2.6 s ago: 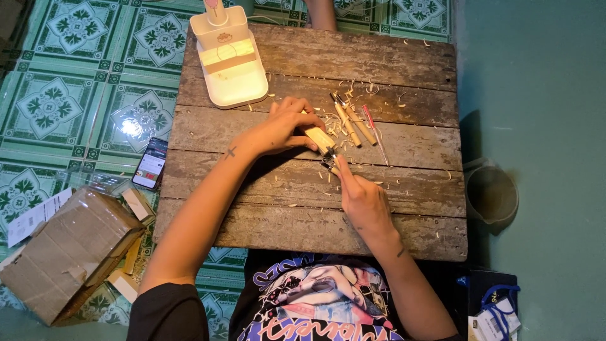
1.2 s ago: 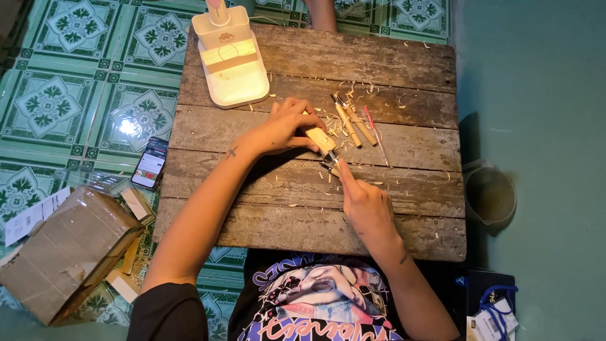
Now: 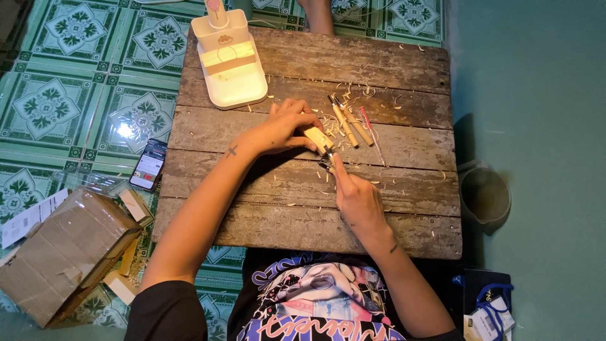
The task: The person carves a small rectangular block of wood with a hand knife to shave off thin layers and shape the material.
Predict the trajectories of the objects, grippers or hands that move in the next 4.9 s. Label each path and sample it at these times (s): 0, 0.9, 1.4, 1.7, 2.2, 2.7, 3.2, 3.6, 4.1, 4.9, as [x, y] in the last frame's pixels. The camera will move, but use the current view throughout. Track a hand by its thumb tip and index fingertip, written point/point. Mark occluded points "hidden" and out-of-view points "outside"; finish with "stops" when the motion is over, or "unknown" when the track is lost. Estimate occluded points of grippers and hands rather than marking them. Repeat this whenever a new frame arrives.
wooden-handled carving knife: [338, 169] [336, 162] [343, 165] [351, 149] [340, 158] [360, 131] [359, 143] [354, 150] stops
right hand: [337, 174]/[336, 153] [337, 170]/[334, 148] [344, 171]/[344, 149] [348, 155]/[348, 135] [340, 159]/[337, 142] [355, 134]/[346, 116] [357, 148]/[347, 132] [350, 153]/[339, 137] stops

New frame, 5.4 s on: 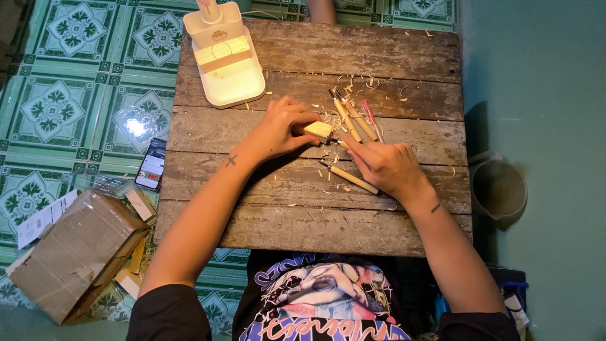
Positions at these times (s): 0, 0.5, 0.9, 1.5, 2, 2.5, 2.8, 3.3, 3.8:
left hand: [316, 141]/[320, 121] [316, 142]/[320, 121] [316, 143]/[320, 120] [315, 142]/[321, 122] [304, 141]/[318, 111] [294, 135]/[301, 115] stops

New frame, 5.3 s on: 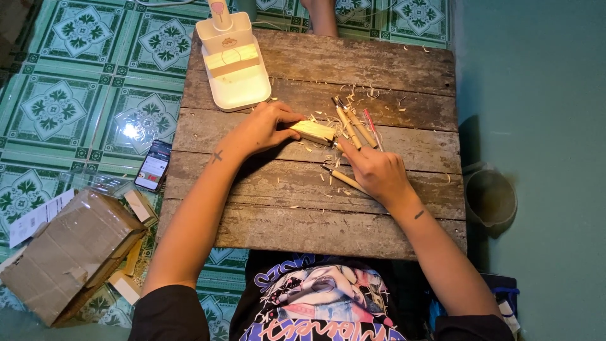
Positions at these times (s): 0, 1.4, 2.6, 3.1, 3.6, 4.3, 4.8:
wooden-handled carving knife: [351, 154] [347, 130] [347, 122] [350, 133] [345, 137] [341, 136] [340, 136]
left hand: [299, 140]/[305, 119] [307, 133]/[313, 113] [315, 112]/[326, 99] [325, 125]/[326, 121] [333, 135]/[324, 124] [326, 134]/[313, 121] [327, 133]/[309, 125]
right hand: [348, 151]/[336, 137] [331, 141]/[335, 129] [336, 129]/[353, 133] [339, 130]/[344, 133] [338, 136]/[334, 128] [335, 139]/[330, 123] [333, 138]/[327, 122]

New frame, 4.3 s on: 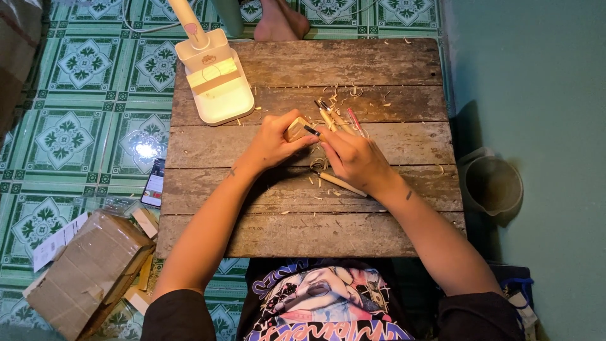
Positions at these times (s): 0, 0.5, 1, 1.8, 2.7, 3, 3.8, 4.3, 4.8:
small rectangular wood block: [296, 132] [296, 131] [298, 129] [298, 130] [298, 129] [298, 129] [299, 128] [301, 132] [309, 142]
wooden-handled carving knife: [329, 140] [328, 140] [329, 139] [328, 140] [328, 139] [328, 140] [328, 137] [333, 133] [345, 125]
left hand: [316, 139]/[302, 129] [317, 139]/[299, 132] [318, 137]/[299, 132] [318, 139]/[301, 132] [318, 138]/[300, 131] [319, 139]/[302, 131] [319, 138]/[303, 132] [309, 146]/[301, 115] [307, 154]/[315, 126]
right hand: [324, 144]/[317, 129] [322, 143]/[315, 128] [324, 141]/[315, 124] [323, 142]/[316, 128] [325, 142]/[319, 127] [324, 143]/[319, 131] [324, 140]/[317, 123] [333, 137]/[321, 119] [342, 126]/[336, 116]

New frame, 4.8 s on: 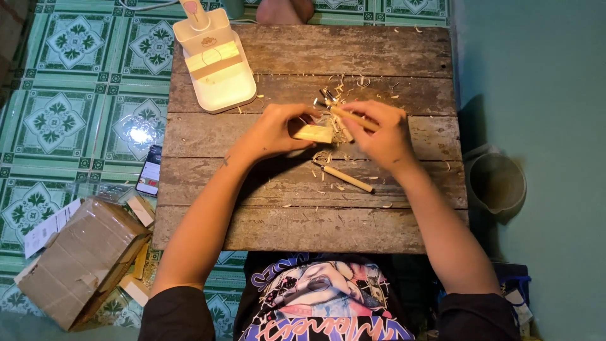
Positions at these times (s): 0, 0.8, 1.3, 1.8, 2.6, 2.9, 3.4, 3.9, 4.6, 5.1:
wooden-handled carving knife: [350, 117] [370, 104] [328, 88] [314, 84] [313, 88] [315, 89] [310, 86] [299, 84] [302, 87] [306, 93]
left hand: [309, 145]/[319, 117] [310, 150]/[318, 106] [297, 143]/[300, 124] [298, 145]/[294, 122] [298, 141]/[293, 119] [299, 141]/[292, 118] [300, 140]/[296, 117] [299, 143]/[296, 109] stops
right hand: [347, 118]/[342, 107] [362, 93]/[362, 114] [313, 83]/[324, 97] [303, 59]/[318, 92] [304, 59]/[313, 95] [309, 59]/[315, 96] [298, 58]/[307, 94] [280, 62]/[288, 91] [283, 66]/[292, 96] [287, 73]/[294, 101]

